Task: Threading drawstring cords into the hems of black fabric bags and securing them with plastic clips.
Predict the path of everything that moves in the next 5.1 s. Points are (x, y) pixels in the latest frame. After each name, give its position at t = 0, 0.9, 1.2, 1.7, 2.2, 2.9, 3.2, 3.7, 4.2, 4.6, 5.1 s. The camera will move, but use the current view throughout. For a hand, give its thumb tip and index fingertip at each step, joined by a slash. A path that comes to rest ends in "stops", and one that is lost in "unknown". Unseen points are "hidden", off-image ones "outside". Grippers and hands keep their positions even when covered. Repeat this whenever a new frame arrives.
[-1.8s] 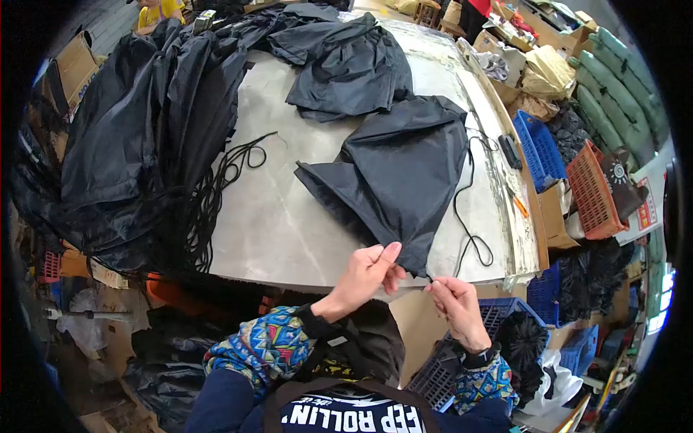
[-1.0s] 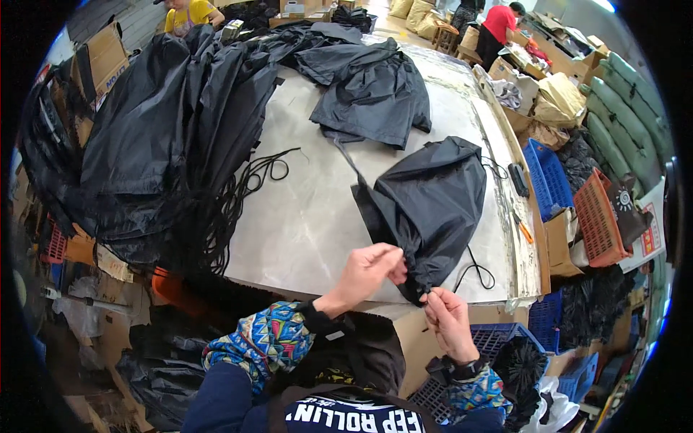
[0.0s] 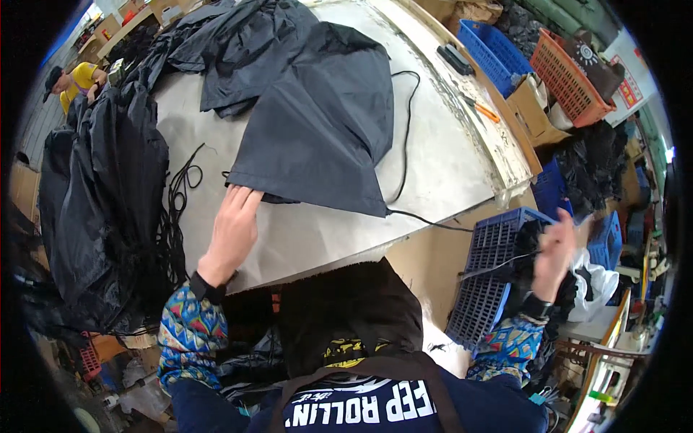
black fabric drawstring bag: (319, 124) (323, 124) (322, 125) (320, 128) (295, 143) (344, 144) (343, 150) (365, 151) (383, 127) (324, 146) (324, 146)
single black drawstring cord: (428, 222) (384, 220) (380, 224) (390, 225) (354, 247) (238, 191) (250, 167) (263, 179) (352, 221) (355, 176) (279, 213)
thin metal threading tool: (493, 267) (375, 220) (367, 229) (355, 231) (356, 251) (255, 156) (241, 143) (215, 122) (261, 105) (334, 87) (372, 201)
left hand: (249, 212)/(263, 192) (344, 210)/(351, 216) (341, 211)/(344, 214) (343, 216)/(346, 225) (272, 207)/(293, 210) (352, 219)/(364, 238) (368, 221)/(377, 237) (396, 212)/(395, 221) (364, 188)/(374, 201) (330, 208)/(326, 199) (249, 185)/(245, 163)
right hand: (565, 218)/(560, 208) (397, 219)/(394, 215) (383, 245)/(385, 239) (374, 247)/(373, 233) (389, 266)/(383, 264) (392, 238)/(387, 253) (400, 244)/(396, 254) (239, 119)/(249, 121) unknown

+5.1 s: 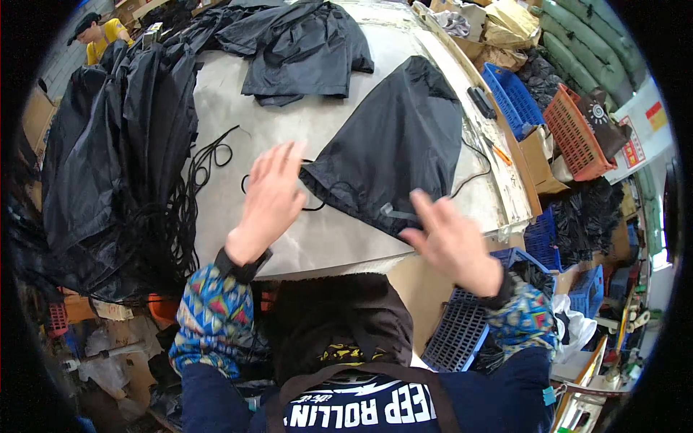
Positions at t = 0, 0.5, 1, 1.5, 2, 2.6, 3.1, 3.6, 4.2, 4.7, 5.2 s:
black fabric drawstring bag: (392, 152) (329, 125) (313, 137) (307, 138) (290, 146) stops
single black drawstring cord: (312, 209) (288, 229) (278, 227) (268, 233) (217, 238) (217, 238) (217, 238) (217, 238) (217, 238) (217, 238) hidden
thin metal threading tool: (401, 214) (366, 196) (371, 169) (364, 179) hidden hidden hidden hidden hidden hidden hidden
stack of black fabric bags: (117, 162) (117, 162) (117, 162) (117, 162) (117, 162) (117, 162) (117, 162) (117, 162) (123, 176) (139, 147) (110, 172)
left hand: (288, 176)/(290, 154) (244, 197)/(246, 188) (249, 197)/(247, 188) (246, 205)/(245, 197) (299, 334)/(305, 350) outside unknown
right hand: (422, 226)/(428, 188) (391, 212)/(393, 191) (389, 201)/(392, 172) (394, 183)/(396, 178) (419, 190)/(401, 177) (436, 196)/(405, 180) (331, 256)/(294, 273) (270, 296)/(244, 300) (202, 140)/(211, 146) (172, 133)/(164, 144) (142, 142)/(126, 162)

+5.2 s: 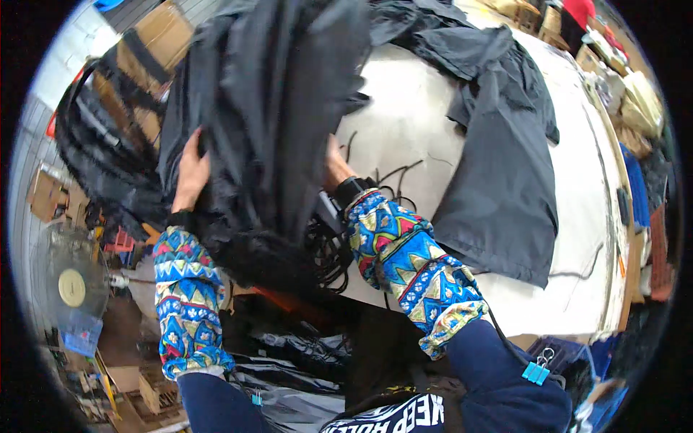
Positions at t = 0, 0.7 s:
stack of black fabric bags: (265, 124) (313, 119)
left hand: (214, 143)/(204, 126) (301, 168)/(279, 134)
right hand: (325, 115)/(297, 127) (243, 241)/(234, 255)

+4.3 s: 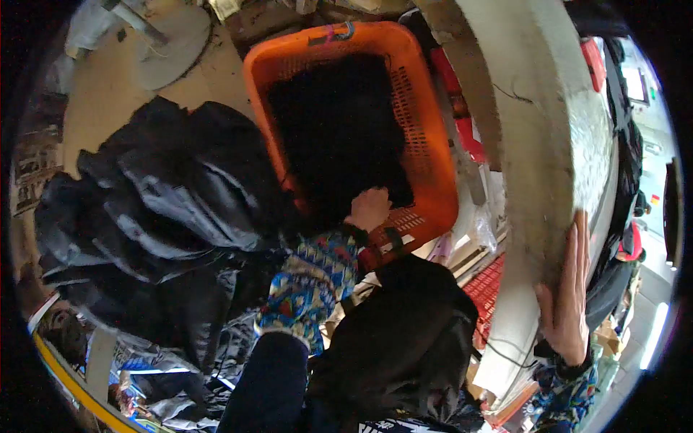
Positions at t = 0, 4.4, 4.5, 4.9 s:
bundle of black cords: (338, 141) (537, 407) (534, 417) (538, 418)

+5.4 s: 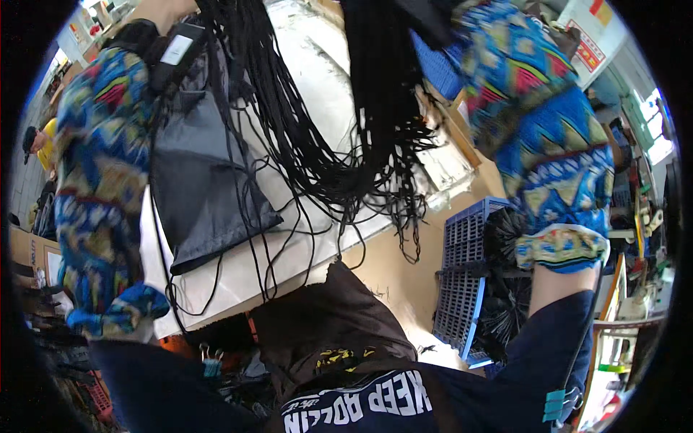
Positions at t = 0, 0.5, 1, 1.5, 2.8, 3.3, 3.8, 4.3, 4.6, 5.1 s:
black fabric drawstring bag: (206, 184) (206, 184) (135, 187) (140, 225) stops
bundle of black cords: (330, 152) (293, 117) (294, 123) (291, 132) (271, 123) (272, 123) (268, 123) (268, 120) (269, 119) (264, 123)
left hand: (202, 7)/outside (229, 152)/(226, 131) (219, 154)/(219, 140) (242, 131)/(250, 116) (348, 147)/(355, 153) (345, 150)/(356, 156) (323, 170)/(334, 169) (308, 173)/(316, 177) (303, 162)/(304, 161) (342, 146)/(350, 151)
right hand: outside (373, 153)/(372, 136) (358, 187)/(349, 163) (379, 139)/(378, 116) (375, 150)/(368, 153) (373, 155)/(365, 161) (394, 147)/(386, 150) (394, 133)/(390, 141) (361, 157)/(373, 155) (359, 153)/(361, 159)

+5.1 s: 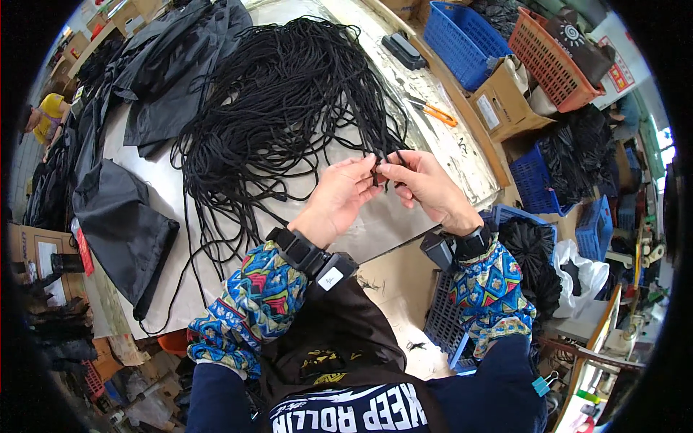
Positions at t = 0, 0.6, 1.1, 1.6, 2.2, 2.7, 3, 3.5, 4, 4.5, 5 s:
bundle of black cords: (276, 108) (283, 104) (281, 95) (273, 108) (281, 105) (279, 107) stops
left hand: (366, 152)/(375, 158) (359, 170)/(364, 175) (315, 158)/(306, 151) (381, 154)/(387, 160) (374, 158)/(380, 166) (360, 172)/(376, 176) (344, 173)/(356, 180) (345, 173)/(368, 185) (327, 169)/(342, 183) (340, 165)/(345, 176) (359, 175)/(361, 181)
right hand: (385, 165)/(387, 171) (439, 135)/(432, 131) (411, 150)/(417, 146) (412, 147)/(406, 152) (404, 154)/(398, 161) (369, 164)/(367, 171) (385, 152)/(381, 163) (357, 180)/(363, 191) (372, 175)/(372, 187) (366, 179)/(364, 192) (368, 182)/(360, 197)

